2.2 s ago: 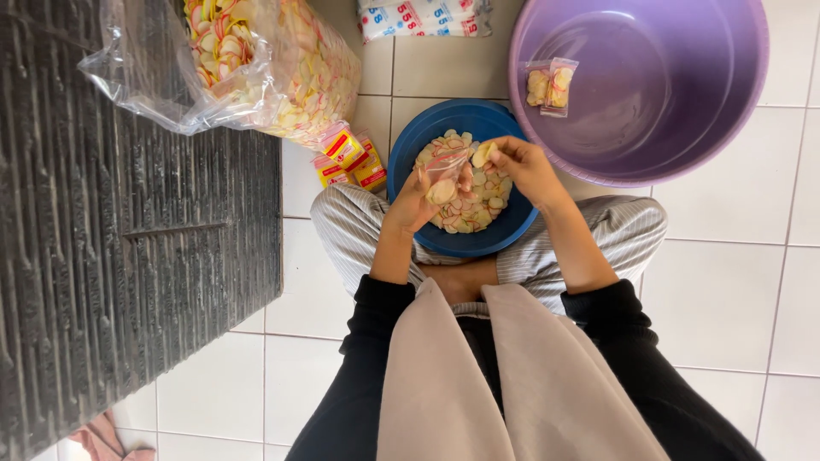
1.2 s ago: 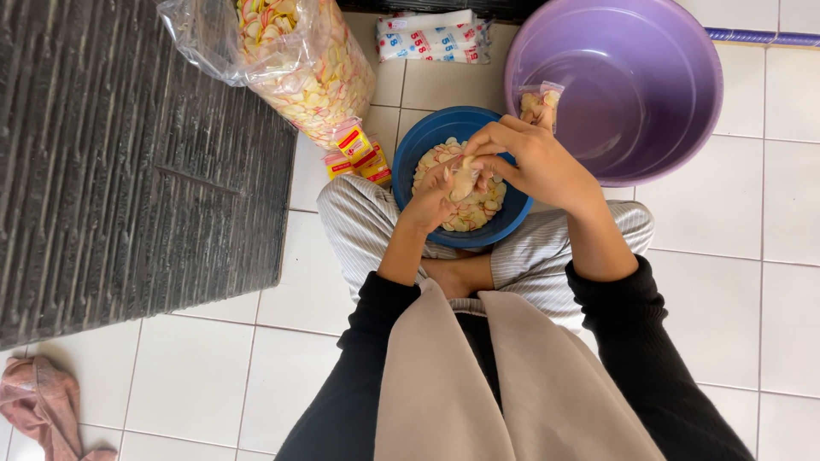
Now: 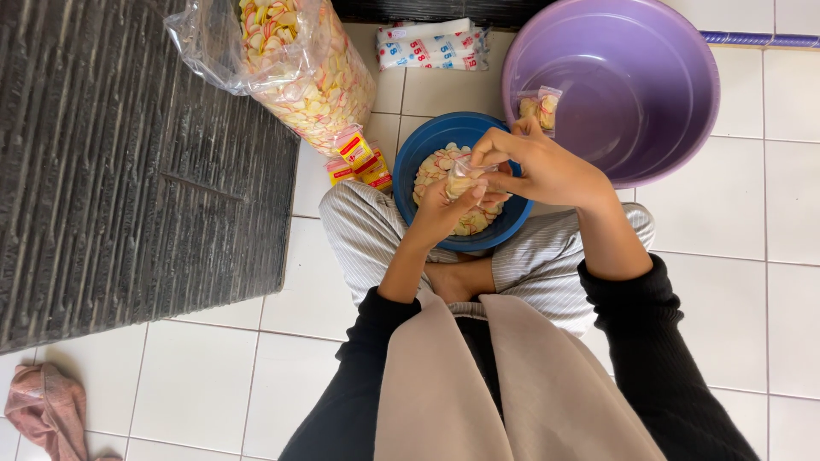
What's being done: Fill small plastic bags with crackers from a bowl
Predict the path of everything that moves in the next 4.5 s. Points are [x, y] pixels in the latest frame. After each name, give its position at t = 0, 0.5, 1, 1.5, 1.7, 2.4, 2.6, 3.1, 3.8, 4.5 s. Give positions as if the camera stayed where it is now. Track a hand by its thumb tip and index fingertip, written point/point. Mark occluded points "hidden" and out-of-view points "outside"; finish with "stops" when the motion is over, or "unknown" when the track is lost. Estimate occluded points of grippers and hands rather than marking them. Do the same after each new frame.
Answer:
small clear plastic zip bag: [460, 181] [470, 177] [472, 170] [470, 178] [470, 176] [450, 175] [449, 171] [446, 171] [455, 190] [458, 192]
few pale round crackers: hidden hidden hidden hidden hidden hidden hidden [484, 187] [510, 164] [478, 167]
left hand: [490, 191]/[496, 180] [475, 184]/[485, 191] [487, 185]/[488, 172] [476, 194]/[481, 189] [473, 192]/[479, 181] [460, 182]/[462, 177] [455, 177]/[457, 172] [458, 179]/[460, 170] [460, 201]/[439, 158] [470, 203]/[444, 155]
right hand: [478, 183]/[479, 169] [478, 161]/[488, 158] [485, 154]/[494, 155] [480, 168]/[487, 163] [484, 164]/[486, 154] [482, 199]/[480, 182] [478, 196]/[474, 182] [478, 192]/[477, 183] [505, 161]/[507, 147] [475, 163]/[476, 152]

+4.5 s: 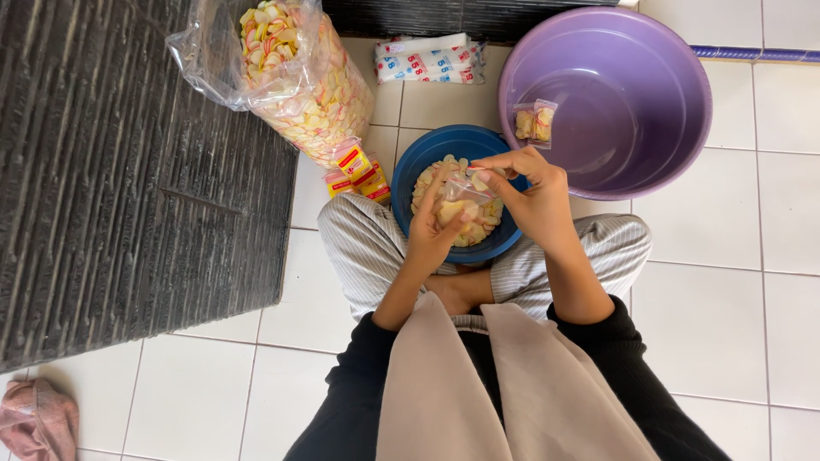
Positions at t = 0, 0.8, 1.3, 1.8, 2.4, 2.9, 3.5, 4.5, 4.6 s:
small clear plastic zip bag: [459, 202] [470, 217] [472, 216] [478, 216] [480, 221] [482, 212] [468, 195] [472, 200] [473, 203]
few pale round crackers: [479, 178] [484, 184] [471, 193] [481, 208] hidden hidden hidden hidden hidden
left hand: [470, 213]/[445, 166] [450, 191]/[502, 188] [452, 197]/[496, 196] [467, 195]/[507, 185] [459, 192]/[507, 195] [460, 204]/[500, 205] [490, 209]/[468, 204] [483, 209]/[486, 212] [483, 206]/[488, 207]
right hand: [476, 174]/[477, 163] [485, 180]/[482, 169] [473, 186]/[470, 183] [490, 193]/[497, 186] [488, 231]/[494, 209] [489, 218]/[494, 201] [480, 209]/[485, 195] [483, 196]/[491, 196] [482, 198]/[492, 196]

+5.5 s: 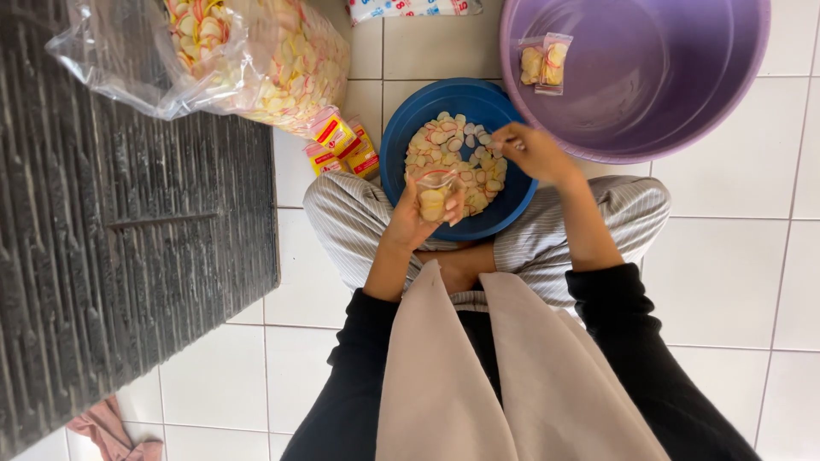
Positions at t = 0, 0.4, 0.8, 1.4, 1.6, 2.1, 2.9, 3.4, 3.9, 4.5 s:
small clear plastic zip bag: [436, 195] [436, 191] [435, 189] [445, 212] [469, 232] [465, 259] [465, 259] [469, 275] [450, 234] [436, 193]
few red-edged round crackers: hidden hidden hidden [499, 180] [484, 217] [474, 270] hidden hidden hidden hidden
left hand: [405, 171]/[462, 183] [415, 174]/[459, 178] [416, 170]/[457, 177] [429, 194]/[476, 197] [457, 218]/[493, 216] [461, 231]/[496, 231] [447, 223]/[488, 224] [484, 255]/[486, 273] [418, 206]/[480, 227] [417, 176]/[457, 181]
right hand: [494, 148]/[492, 139] [485, 160]/[473, 137] [492, 160]/[491, 163] [492, 171]/[488, 170] [482, 208]/[481, 202] [484, 260]/[480, 255] [470, 285]/[474, 268] [478, 265]/[496, 266] [495, 174]/[496, 180] [484, 186]/[477, 170]

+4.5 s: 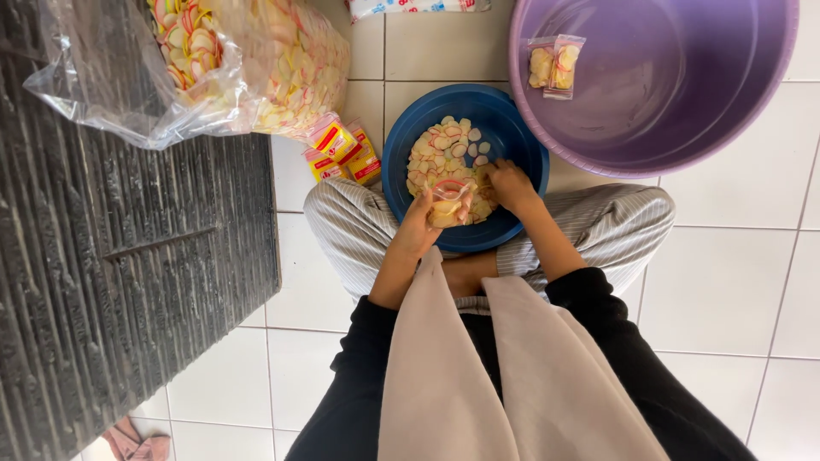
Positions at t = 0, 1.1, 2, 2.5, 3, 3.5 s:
small clear plastic zip bag: [447, 204] [448, 224] [452, 255] [467, 246] [471, 248] [471, 281]
small stack of pink and yellow crackers: hidden [496, 174] [493, 194] [474, 260] [472, 282] [480, 291]
left hand: [428, 186]/[469, 191] [429, 201]/[469, 197] [427, 229]/[476, 236] [445, 220]/[482, 224] [438, 218]/[492, 225] [441, 227]/[499, 240]
right hand: [492, 186]/[486, 170] [494, 172]/[496, 149] [503, 193]/[504, 174] [478, 257]/[477, 247] [481, 273]/[478, 274] [489, 282]/[486, 282]

